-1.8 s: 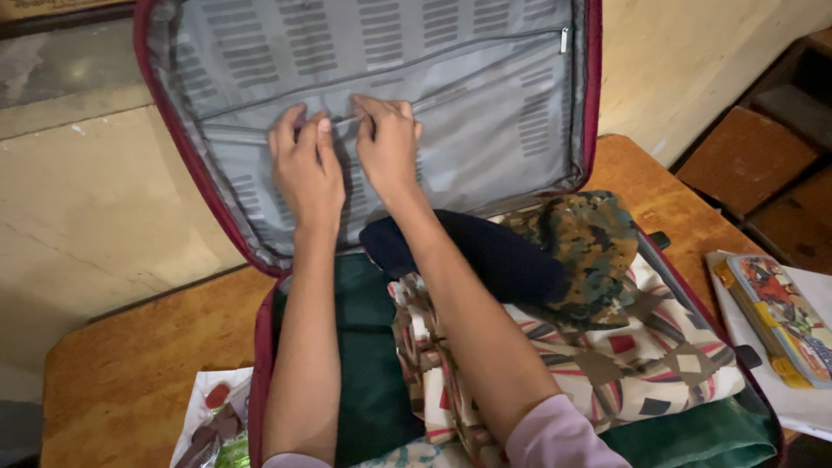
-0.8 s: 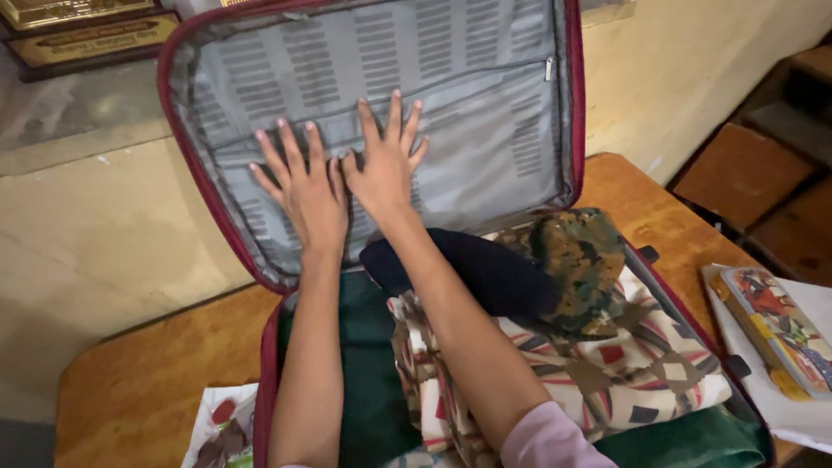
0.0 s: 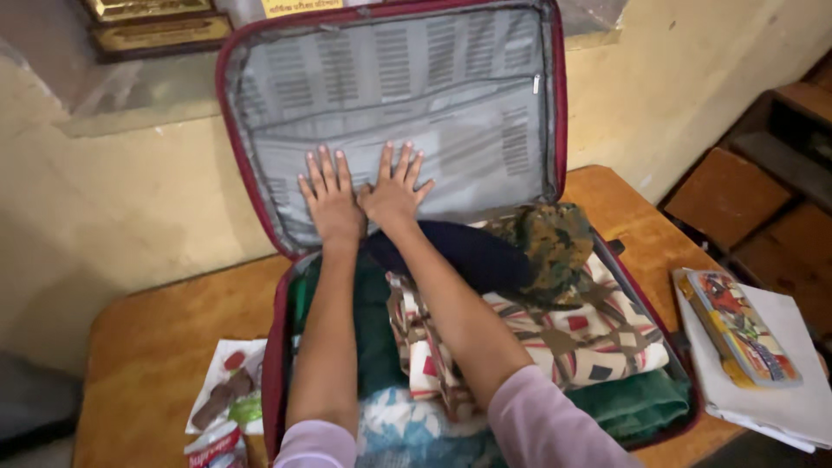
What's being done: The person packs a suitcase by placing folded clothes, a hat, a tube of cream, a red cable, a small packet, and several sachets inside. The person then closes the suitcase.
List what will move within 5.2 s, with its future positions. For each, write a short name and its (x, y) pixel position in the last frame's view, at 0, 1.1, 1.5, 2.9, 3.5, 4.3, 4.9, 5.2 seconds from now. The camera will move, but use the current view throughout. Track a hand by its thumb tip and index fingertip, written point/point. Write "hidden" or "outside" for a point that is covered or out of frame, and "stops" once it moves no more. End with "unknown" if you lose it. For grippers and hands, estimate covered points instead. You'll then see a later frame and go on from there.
white packet with brown comb and green print: (229, 387) (229, 387) (229, 387) (229, 387) (246, 370) (207, 372) (184, 347) (174, 335)
left hand: (366, 185)/(338, 149) (333, 269)/(321, 241) (306, 298)/(293, 266) (231, 408)/(222, 373) (226, 393)/(186, 359) (193, 401)/(184, 384) (163, 396)/(161, 377) (149, 382)/(144, 367)
right hand: (362, 190)/(392, 143) (333, 274)/(337, 242) (304, 301)/(307, 269) (231, 391)/(245, 374) (231, 384)/(227, 367) (215, 383)/(195, 331) (179, 357)/(176, 350) (192, 354)/(184, 346)

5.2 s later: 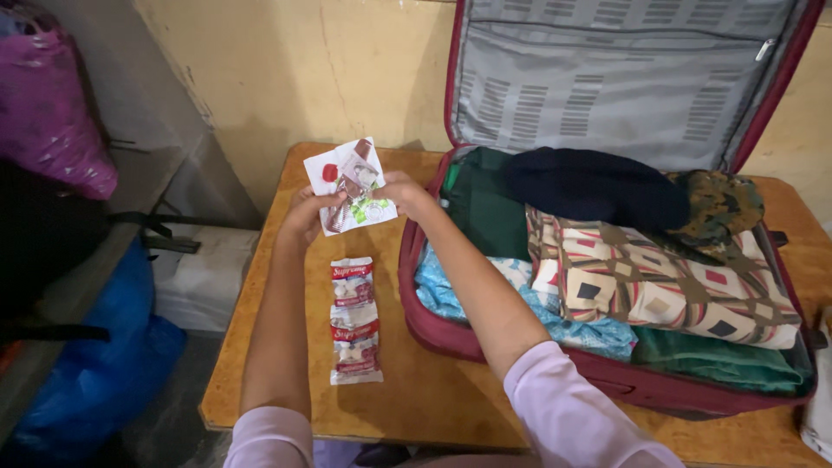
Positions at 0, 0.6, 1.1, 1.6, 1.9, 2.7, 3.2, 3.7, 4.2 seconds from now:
white packet with brown comb and green print: (350, 186) (361, 164) (358, 159) (368, 157) (408, 146) (563, 115) (591, 107) (591, 106) (570, 112)
left hand: (341, 198)/(341, 187) (352, 198)/(340, 175) (347, 189)/(343, 176) (361, 178)/(360, 172) (399, 166)/(397, 160) (538, 135)/(526, 124) (546, 126)/(544, 113) (541, 139)/(545, 126) (523, 127)/(522, 112)
right hand: (369, 195)/(364, 188) (375, 180)/(374, 165) (377, 190)/(375, 174) (390, 189)/(390, 174) (428, 184)/(430, 166) (567, 144)/(567, 133) (591, 134)/(588, 125) (596, 134)/(598, 122) (604, 136)/(606, 127)

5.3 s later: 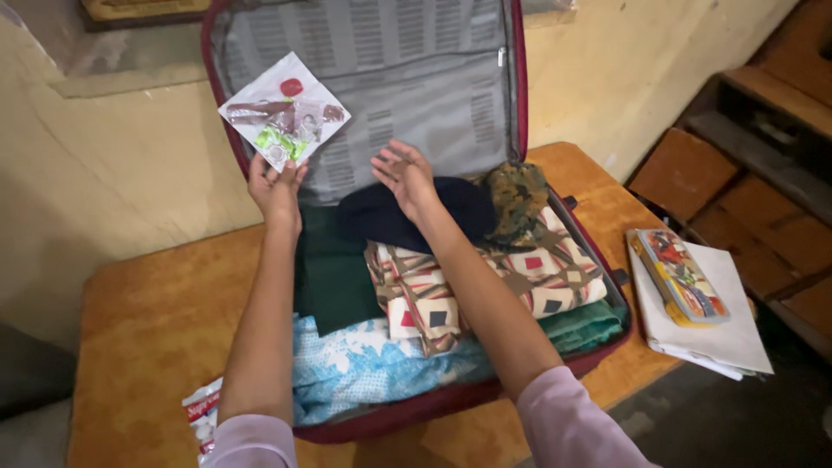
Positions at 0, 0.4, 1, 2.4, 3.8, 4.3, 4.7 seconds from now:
white packet with brown comb and green print: (285, 113) (289, 109) (287, 81) (319, 50) hidden hidden hidden
left hand: (294, 162)/(272, 145) (294, 155)/(274, 139) (292, 132)/(277, 117) (303, 93)/(287, 70) (329, 107)/(323, 87) (340, 134)/(321, 101) (334, 163)/(322, 134)
right hand: (391, 164)/(392, 142) (389, 164)/(389, 144) (381, 147)/(381, 104) (367, 115)/(369, 94) (372, 119)/(370, 81) (364, 143)/(374, 88) (367, 171)/(381, 118)

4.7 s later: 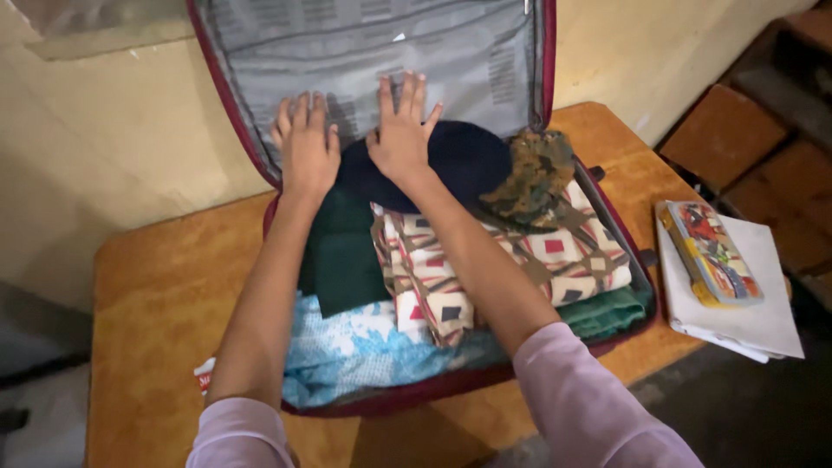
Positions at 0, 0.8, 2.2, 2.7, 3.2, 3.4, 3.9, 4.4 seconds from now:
strip of red and white sachets: (205, 380) (205, 380) (205, 380) (205, 380) (205, 380) (205, 380) (205, 380) (243, 399)
left hand: (334, 128)/(319, 94) (348, 175)/(337, 149) (248, 256)/(240, 230) (180, 296)/(178, 278) (132, 337)/(128, 321) (133, 341)/(134, 328) (172, 375)/(175, 362) (184, 383)/(179, 371)
right hand: (371, 137)/(387, 76) (367, 172)/(385, 125) (270, 254)/(274, 202) (202, 303)/(191, 259) (167, 343)/(153, 302) (172, 348)/(162, 316) (187, 359)/(199, 342) (221, 379)/(211, 357)

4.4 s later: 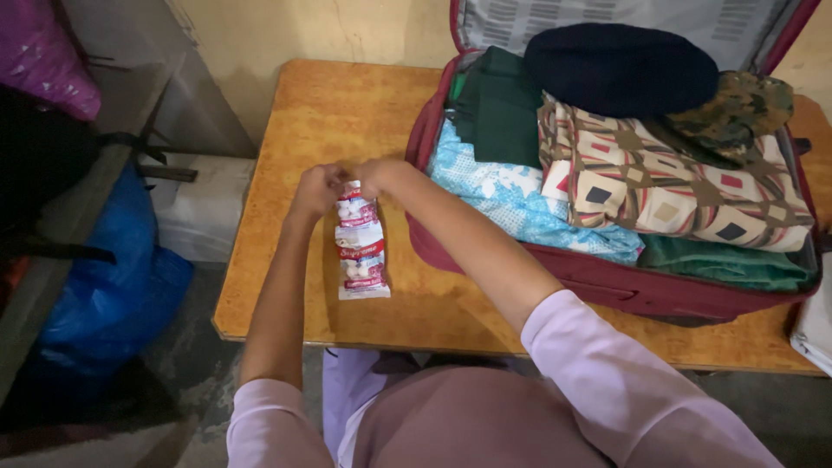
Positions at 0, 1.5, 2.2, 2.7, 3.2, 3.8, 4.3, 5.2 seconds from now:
strip of red and white sachets: (360, 239) (343, 136) (337, 124) (351, 112) (406, 119) (428, 137) (430, 135) (465, 112)
left hand: (346, 188)/(344, 179) (344, 133)/(340, 116) (321, 108)/(321, 95) (345, 113)/(340, 92) (394, 117)/(398, 95) (418, 134)/(425, 108) (418, 132)/(426, 105) (451, 119)/(460, 84)
right hand: (367, 202)/(362, 185) (362, 95)/(357, 107) (342, 141)/(337, 133) (365, 124)/(368, 110) (447, 164)/(446, 149) (453, 224)/(451, 178) (461, 188)/(463, 152) (457, 187)/(459, 142)

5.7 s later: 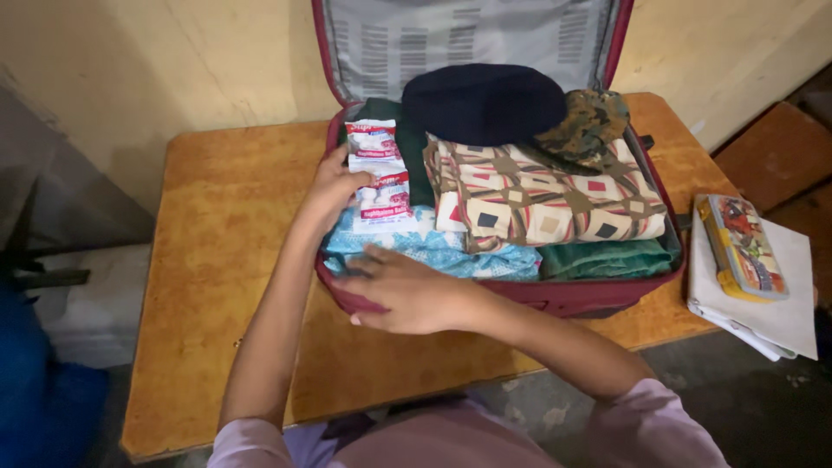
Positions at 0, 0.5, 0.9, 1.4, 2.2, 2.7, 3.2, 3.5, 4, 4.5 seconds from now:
left hand: (374, 175)/(370, 139) (377, 152)/(368, 114) (389, 167)/(384, 129) (392, 164)/(389, 123) (430, 163)/(410, 121) (424, 157)/(408, 116) (409, 151)/(376, 115) (409, 155)/(378, 114) (411, 162)/(384, 123) (476, 69)/(460, 69)
right hand: (356, 310)/(342, 274) (362, 227)/(379, 160) (359, 239)/(393, 175) (361, 230)/(396, 167) (367, 236)/(399, 187) (365, 237)/(392, 185) (365, 235)/(392, 185) (365, 239)/(393, 188) (373, 232)/(393, 184) (505, 90)/(518, 67)

